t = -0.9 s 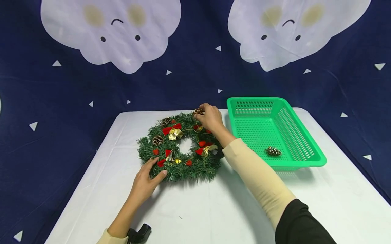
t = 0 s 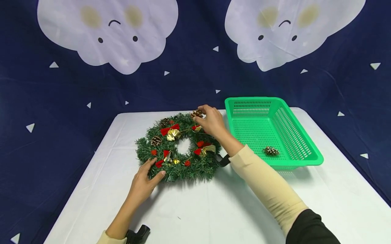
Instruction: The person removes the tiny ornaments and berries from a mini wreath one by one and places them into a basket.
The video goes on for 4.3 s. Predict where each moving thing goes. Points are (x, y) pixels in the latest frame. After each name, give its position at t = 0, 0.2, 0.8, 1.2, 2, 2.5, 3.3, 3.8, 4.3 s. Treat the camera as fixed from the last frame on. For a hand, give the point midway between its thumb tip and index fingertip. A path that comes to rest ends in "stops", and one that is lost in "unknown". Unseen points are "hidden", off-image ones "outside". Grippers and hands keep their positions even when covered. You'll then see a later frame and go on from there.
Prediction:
brown pine cone: (197, 114) (200, 115) (206, 119) (211, 121) (227, 124) (237, 125) (247, 128) (251, 130) (254, 132)
right hand: (196, 113) (199, 113) (206, 117) (211, 119) (228, 122) (239, 124) (248, 127) (252, 128) (255, 130)

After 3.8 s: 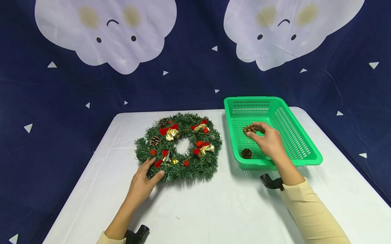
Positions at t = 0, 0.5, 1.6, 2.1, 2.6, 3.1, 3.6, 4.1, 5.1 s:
brown pine cone: (249, 129) (252, 132) (250, 142) stops
right hand: (251, 128) (254, 129) (257, 132) (255, 130) (249, 129) (242, 130) (235, 132) (222, 133) (194, 131)

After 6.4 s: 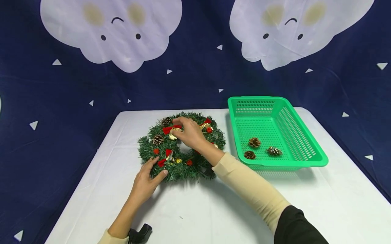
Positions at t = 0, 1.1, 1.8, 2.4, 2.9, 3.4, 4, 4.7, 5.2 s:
white-tipped pine cone: (158, 140) (158, 140) (158, 138) (158, 138) (158, 138) (160, 135) (164, 132) (179, 129) (195, 127)
right hand: (172, 126) (157, 133) (155, 136) (155, 137) (155, 138) (156, 135) (161, 132) (178, 128) (193, 126)

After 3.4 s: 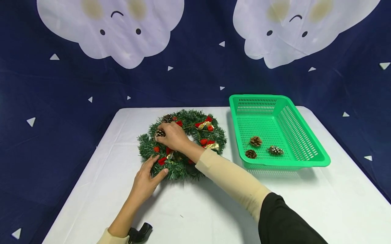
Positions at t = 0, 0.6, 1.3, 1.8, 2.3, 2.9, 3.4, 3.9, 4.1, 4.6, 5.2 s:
white-tipped pine cone: (160, 134) (165, 130) (181, 127) (196, 126) (215, 124) (233, 123) (243, 123) (249, 126) (251, 128) (254, 132) (246, 145)
right hand: (157, 134) (161, 130) (179, 126) (195, 125) (213, 123) (232, 122) (243, 122) (249, 124) (250, 125) (253, 130) (252, 132)

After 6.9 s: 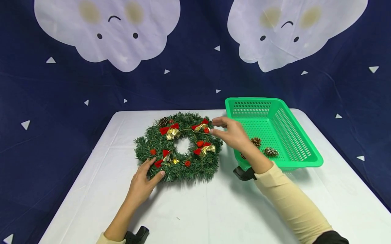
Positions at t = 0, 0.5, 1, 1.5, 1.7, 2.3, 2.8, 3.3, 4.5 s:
right hand: (211, 126) (200, 123) (190, 121) (178, 119) (175, 120) (168, 120) (163, 118) stops

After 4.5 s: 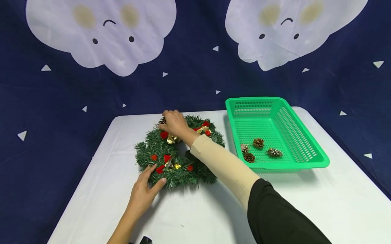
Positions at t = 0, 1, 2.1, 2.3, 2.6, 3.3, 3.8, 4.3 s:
dark pine cone: (163, 121) (171, 119) (201, 120) (209, 121) (219, 124) (234, 127) (244, 129) (251, 131)
right hand: (160, 121) (167, 117) (199, 118) (207, 119) (218, 121) (234, 125) (243, 127) (251, 128)

